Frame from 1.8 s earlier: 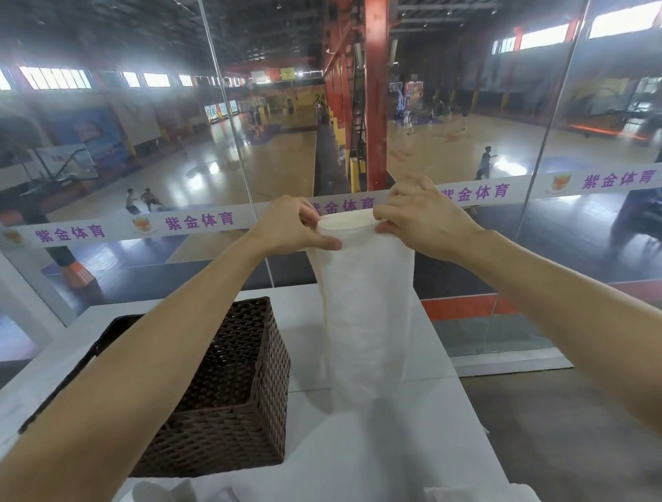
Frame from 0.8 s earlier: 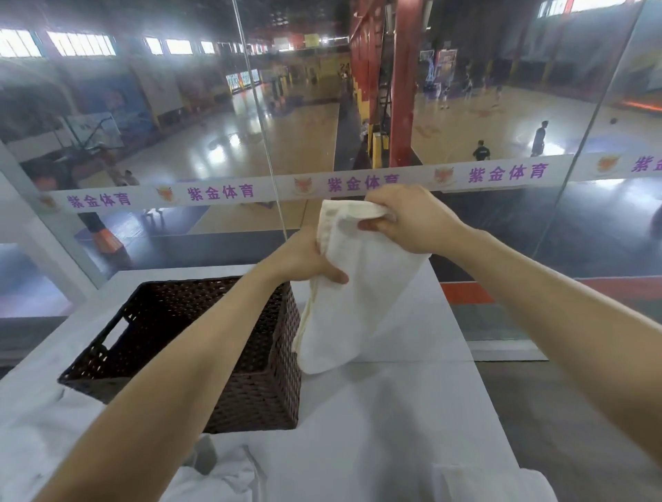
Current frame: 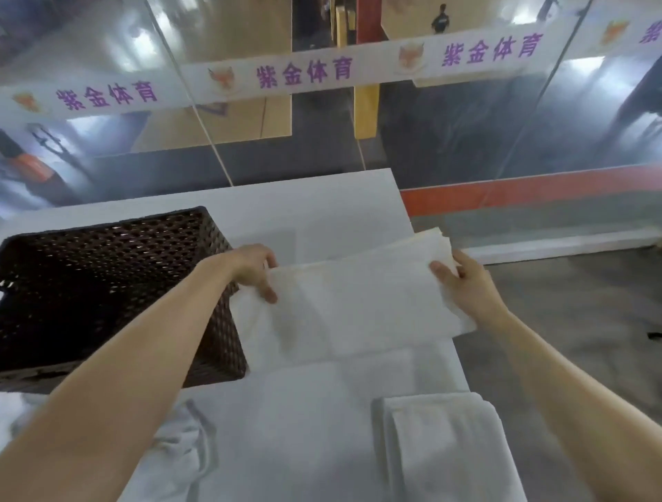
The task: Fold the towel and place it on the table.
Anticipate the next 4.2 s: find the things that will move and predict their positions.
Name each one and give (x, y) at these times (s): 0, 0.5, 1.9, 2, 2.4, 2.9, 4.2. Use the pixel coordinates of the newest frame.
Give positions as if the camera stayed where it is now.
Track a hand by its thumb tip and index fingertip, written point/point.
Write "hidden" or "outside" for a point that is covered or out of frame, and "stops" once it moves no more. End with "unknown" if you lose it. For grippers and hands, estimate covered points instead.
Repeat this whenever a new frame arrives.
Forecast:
cream-edged white towel: (354, 302) (360, 330) (356, 299) (367, 319) (391, 329) (377, 332) (395, 303)
left hand: (273, 304)/(273, 277) (339, 332)/(340, 305) (373, 364)/(360, 322) (370, 359)/(358, 335) (364, 324)/(337, 335) (364, 325)/(346, 330) (360, 305)/(346, 287)
right hand: (435, 263)/(437, 265) (380, 325)/(386, 298) (352, 304)/(366, 315) (376, 309)/(382, 314) (420, 314)/(418, 312) (400, 317)/(419, 313) (427, 292)/(434, 285)

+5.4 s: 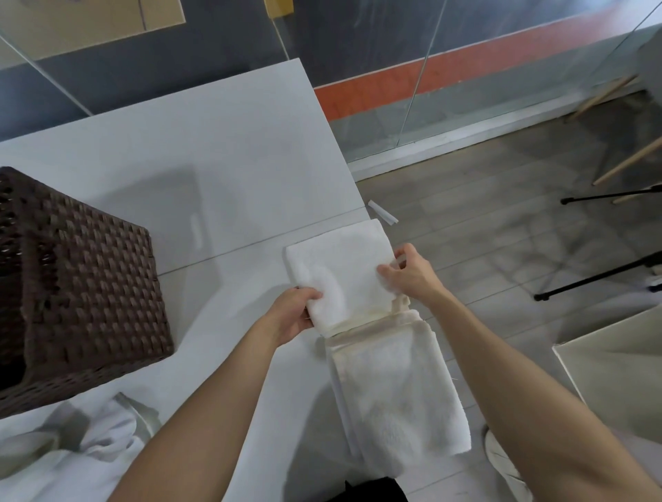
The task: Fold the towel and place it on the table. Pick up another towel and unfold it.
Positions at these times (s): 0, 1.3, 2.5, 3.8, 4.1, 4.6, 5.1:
white towel with label: (72, 455) (72, 455) (72, 455) (72, 455) outside (110, 482) (130, 394)
left hand: (321, 298)/(325, 294) (325, 305)/(323, 300) (298, 314)/(296, 282) outside outside (61, 492)/(86, 431) outside
right hand: (379, 265)/(393, 262) (388, 283)/(397, 291) (343, 266)/(350, 246) (18, 385)/(56, 387) (87, 497)/(115, 455) (90, 444)/(78, 447) (176, 316)/(175, 313)

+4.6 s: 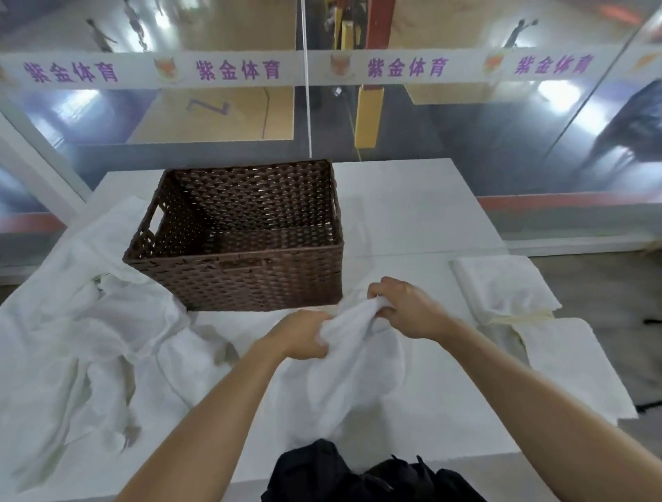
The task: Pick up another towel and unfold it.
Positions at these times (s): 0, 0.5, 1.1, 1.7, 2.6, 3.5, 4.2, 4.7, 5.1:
white towel with label: (346, 362) (408, 287) (399, 207) (386, 194) (459, 269) (470, 246) (449, 270) (428, 327) (412, 363)
left hand: (326, 351)/(339, 321) (362, 243)/(353, 258) (358, 83)/(339, 77) outside (423, 167)/(407, 185) (346, 176)/(327, 188) (337, 145)/(317, 165) (281, 207)/(265, 167) (247, 272)/(243, 284)
right hand: (376, 310)/(375, 306) (471, 234)/(477, 230) (495, 86)/(505, 82) (474, 130)/(465, 120) (460, 72)/(481, 68) (573, 106)/(604, 110) (588, 161)/(601, 159) (586, 178)/(618, 180) (569, 265)/(566, 272)

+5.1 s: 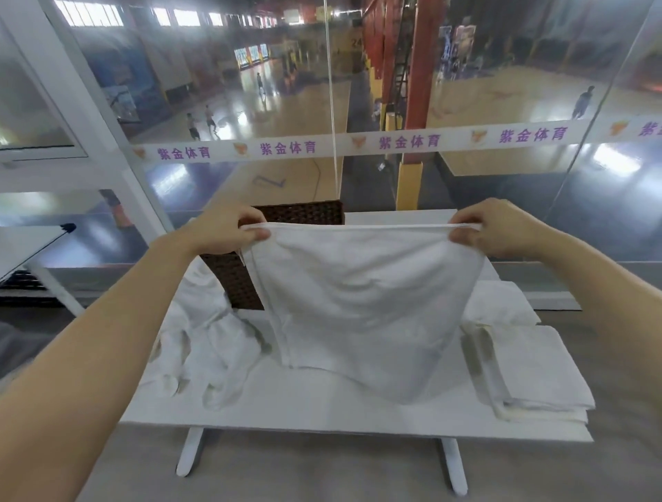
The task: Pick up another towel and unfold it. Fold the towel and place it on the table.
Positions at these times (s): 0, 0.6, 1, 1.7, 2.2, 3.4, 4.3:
white towel with label: (362, 302) (382, 345) (381, 331) (375, 338) (374, 360) (377, 301) (367, 369)
left hand: (266, 233)/(264, 240) (316, 264)/(316, 268) (321, 250)/(319, 253) (305, 347)/(302, 345) (299, 381)/(294, 384) (302, 300)/(308, 290) (356, 389)/(351, 352)
right hand: (449, 235)/(449, 240) (448, 268)/(450, 270) (453, 253)/(449, 255) (441, 365)/(435, 358) (423, 370)/(434, 385) (442, 295)/(431, 288) (401, 330)/(410, 344)

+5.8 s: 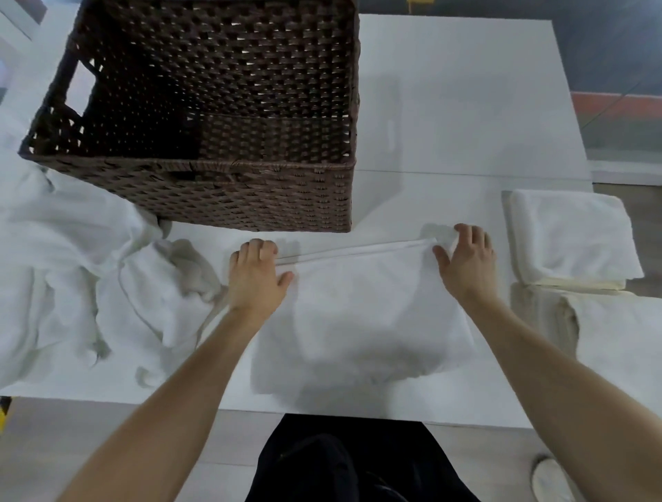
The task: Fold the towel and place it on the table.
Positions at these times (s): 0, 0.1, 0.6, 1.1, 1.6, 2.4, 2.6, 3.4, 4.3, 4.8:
white towel with label: (360, 316) (362, 314) (350, 319) (366, 337) (371, 345) (423, 321) (411, 313) (416, 314) (418, 311) (408, 312)
left hand: (289, 274)/(273, 256) (311, 283)/(303, 252) (308, 346)/(295, 312) (324, 419)/(301, 367) (277, 418)/(303, 383) (364, 261)/(338, 272) (360, 264)/(338, 266) (357, 257)/(347, 257) (375, 280)/(373, 274) (359, 337)/(376, 300)
right hand: (441, 248)/(458, 234) (412, 257)/(428, 228) (375, 300)/(368, 265) (394, 444)/(373, 387) (381, 436)/(374, 419) (470, 299)/(478, 327) (457, 294)/(460, 316) (464, 301)/(462, 333) (407, 349)/(422, 319) (411, 353)/(418, 319)

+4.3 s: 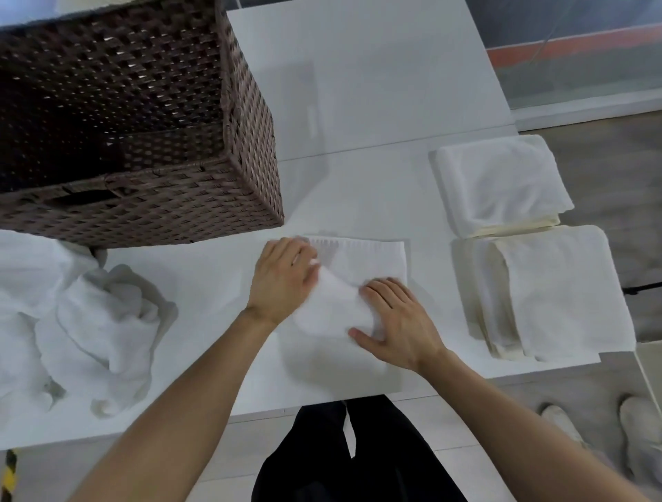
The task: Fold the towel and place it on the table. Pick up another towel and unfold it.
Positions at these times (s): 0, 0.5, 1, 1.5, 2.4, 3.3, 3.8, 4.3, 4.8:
cream-edged white towel: (503, 184) (503, 184) (503, 184) (503, 184) (503, 184) (499, 80) (393, 160) (393, 181) (459, 160)
white towel with label: (346, 287) (336, 290) (317, 372) (399, 267) (411, 188) (489, 125) (489, 125) (468, 157) (548, 139)
left hand: (313, 265)/(309, 260) (306, 325)/(318, 285) (219, 251)/(279, 292) (361, 236)/(350, 223) (422, 236)/(406, 195) (436, 83)/(424, 75) (362, 173)/(342, 181) (361, 195)/(332, 201) (439, 172)/(409, 168)
right hand: (353, 326)/(367, 294) (363, 330)/(363, 295) (398, 347)/(390, 314) (416, 280)/(432, 252) (498, 169)/(482, 125) (525, 49)/(526, 27) (420, 153)/(421, 155) (420, 177)/(442, 174) (484, 159)/(495, 161)

